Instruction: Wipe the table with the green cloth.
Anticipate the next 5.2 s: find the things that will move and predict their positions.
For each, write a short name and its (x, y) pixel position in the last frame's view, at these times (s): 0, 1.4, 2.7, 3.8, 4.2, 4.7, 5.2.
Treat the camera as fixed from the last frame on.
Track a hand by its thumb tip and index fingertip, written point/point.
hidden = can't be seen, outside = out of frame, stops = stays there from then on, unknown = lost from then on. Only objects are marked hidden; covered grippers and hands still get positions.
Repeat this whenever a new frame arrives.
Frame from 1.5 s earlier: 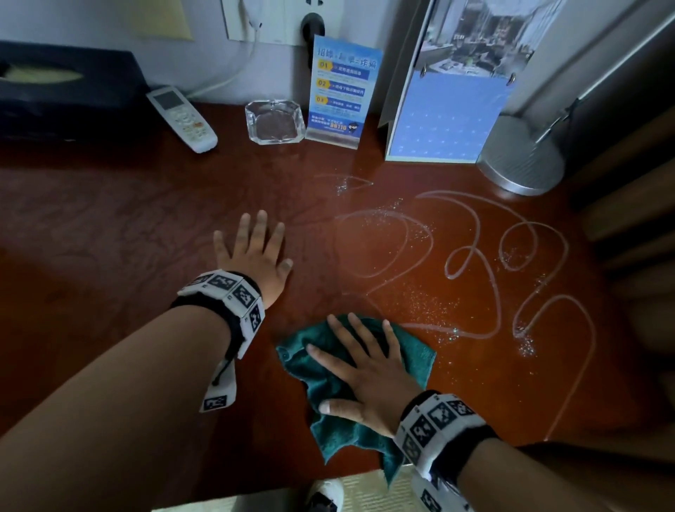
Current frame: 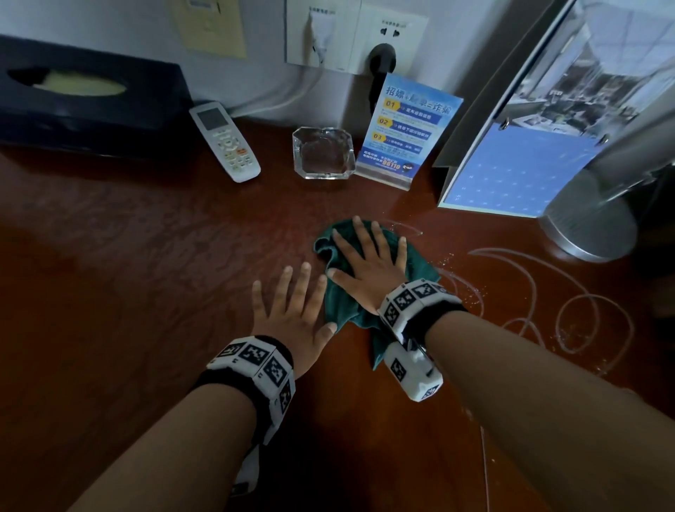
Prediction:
green cloth: (369, 280) (399, 248) (438, 273) (448, 371) (456, 419) (473, 488) (467, 475)
left hand: (340, 318)/(317, 273) (338, 321)/(320, 273) (335, 320)/(321, 274) (341, 323)/(334, 274) (390, 371)/(381, 322) (401, 383)/(384, 337) (400, 383)/(383, 337)
right hand: (329, 269)/(333, 231) (367, 265)/(367, 218) (393, 283)/(426, 242) (397, 388)/(433, 330) (406, 446)/(434, 373) outside/(443, 446) (426, 450)/(463, 406)

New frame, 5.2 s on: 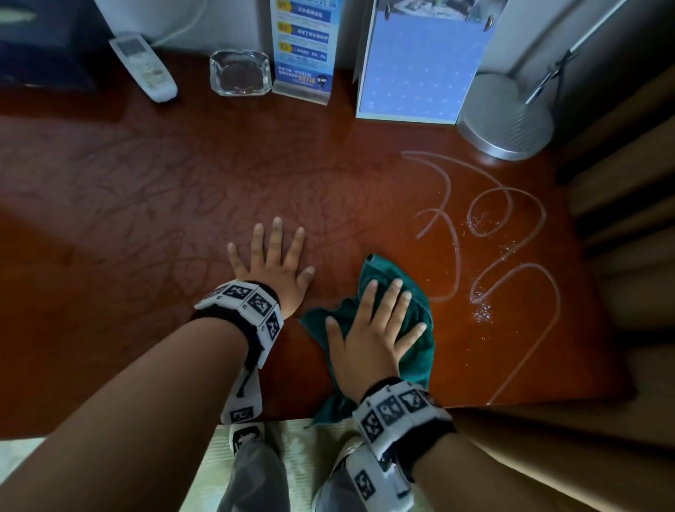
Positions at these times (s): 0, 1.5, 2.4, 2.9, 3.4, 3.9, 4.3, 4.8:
green cloth: (371, 333) (421, 339) (421, 264) (411, 215) (405, 178) (426, 169) (427, 173) (437, 174)
left hand: (312, 263)/(298, 227) (324, 243)/(303, 225) (366, 220)/(346, 181) stops
right hand: (330, 310)/(373, 282) (383, 368)/(384, 307) (389, 284)/(380, 240) (378, 220)/(373, 185) (367, 176)/(377, 144) (399, 146)/(435, 137) (413, 184)/(411, 142) (409, 184)/(417, 146)

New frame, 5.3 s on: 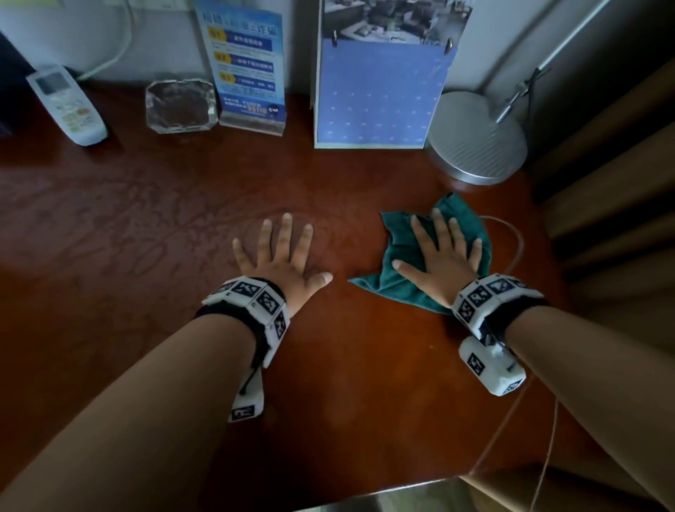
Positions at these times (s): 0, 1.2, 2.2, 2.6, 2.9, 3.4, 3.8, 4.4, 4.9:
green cloth: (427, 257) (457, 388) (507, 398) (529, 393) (527, 368) (511, 300) (491, 260) (491, 235) (504, 227)
left hand: (331, 269)/(306, 224) (410, 314)/(398, 272) (412, 317)/(397, 271) (411, 316)/(397, 271) (411, 316)/(396, 271) (411, 316)/(397, 269) (412, 316)/(398, 270) (423, 317)/(401, 270) (411, 317)/(398, 271)
right hand: (393, 261)/(413, 216) (421, 402)/(437, 339) (473, 390)/(462, 348) (493, 396)/(494, 343) (501, 379)/(484, 324) (483, 308)/(470, 266) (462, 265)/(460, 226) (469, 224)/(482, 196) (489, 215)/(513, 192)

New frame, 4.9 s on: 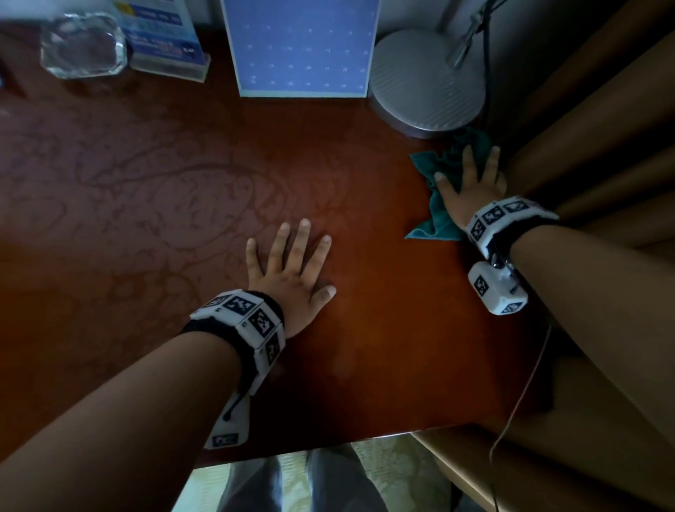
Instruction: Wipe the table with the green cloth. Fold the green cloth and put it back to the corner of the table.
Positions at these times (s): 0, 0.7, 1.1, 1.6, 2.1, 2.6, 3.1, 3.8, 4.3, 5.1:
green cloth: (454, 188) (475, 306) (488, 374) (431, 403) (349, 423) (343, 432) (411, 444) (465, 494) hidden hidden
left hand: (334, 282)/(325, 234) (335, 282)/(325, 235) (338, 283)/(327, 233) (287, 362)/(292, 314) (241, 403)/(251, 360) (313, 405)/(310, 363) (366, 423)/(366, 391) (395, 436)/(403, 434) unknown
right hand: (436, 174)/(467, 148) (450, 294)/(479, 258) (461, 354)/(503, 321) (385, 375)/(449, 365) (295, 384)/(366, 358) (380, 390)/(382, 345) (454, 381)/(460, 368) (491, 380)/(518, 381) outside unknown

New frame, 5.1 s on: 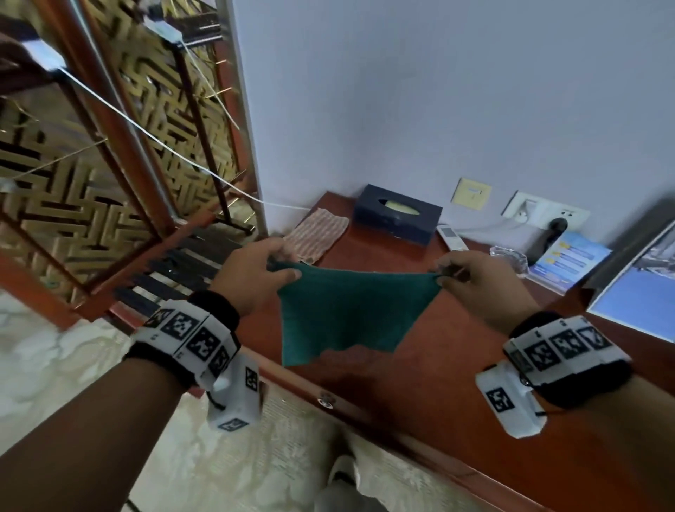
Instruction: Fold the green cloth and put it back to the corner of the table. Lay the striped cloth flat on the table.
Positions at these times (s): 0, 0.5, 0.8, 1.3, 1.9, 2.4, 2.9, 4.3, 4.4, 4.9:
green cloth: (350, 311) (248, 238) (254, 263) (277, 303) (277, 314) (272, 304) stops
pink striped cloth: (315, 235) (315, 235) (315, 235) (315, 235) (315, 235) (315, 235) (313, 229) (403, 237) (401, 245) (379, 249)
left hand: (297, 273)/(296, 269) (212, 215)/(211, 213) (229, 259)/(224, 256) (248, 321)/(242, 315) (256, 317)/(265, 294) (244, 316)/(257, 290) (244, 257)/(254, 252) (379, 215)/(399, 199) (372, 218)/(373, 219) (347, 219)/(354, 216)
right hand: (441, 280)/(431, 275) (321, 203)/(316, 200) (311, 226)/(309, 225) (310, 257)/(303, 258) (295, 295)/(290, 282) (286, 271)/(291, 265) (311, 241)/(317, 236) (396, 200)/(395, 199) (398, 203)/(398, 203) (409, 226)/(404, 223)

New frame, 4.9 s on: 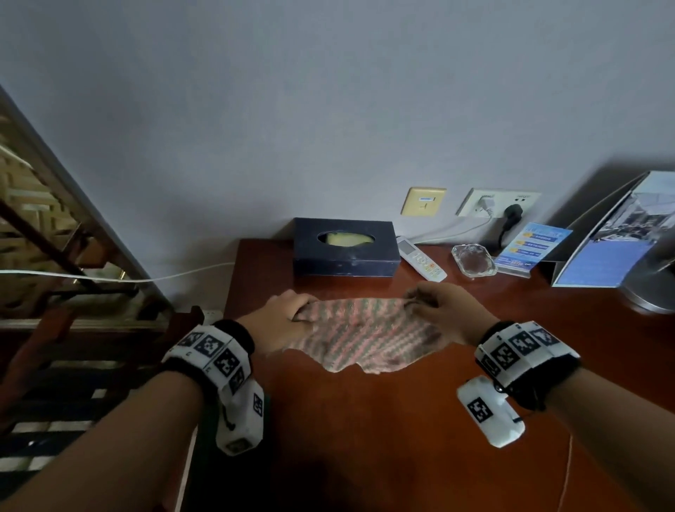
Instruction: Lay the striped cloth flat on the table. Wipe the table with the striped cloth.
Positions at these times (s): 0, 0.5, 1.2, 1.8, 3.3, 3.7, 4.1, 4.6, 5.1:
pink striped cloth: (367, 333) (339, 260) (335, 327) (339, 325) (326, 311) (331, 371) (328, 360) (319, 319) (331, 389)
left hand: (318, 321)/(320, 303) (292, 255)/(297, 251) (279, 335)/(286, 328) (286, 351)/(270, 324) (290, 349)/(271, 323) (276, 355)/(268, 326) (277, 356)/(267, 329) (285, 354)/(269, 331) (285, 351)/(270, 322)
right hand: (408, 304)/(402, 304) (394, 253)/(387, 250) (368, 340)/(365, 337) (309, 331)/(315, 300) (294, 317)/(303, 287) (298, 388)/(308, 347) (291, 375)/(296, 334) (286, 330)/(285, 298) (291, 404)/(297, 364)

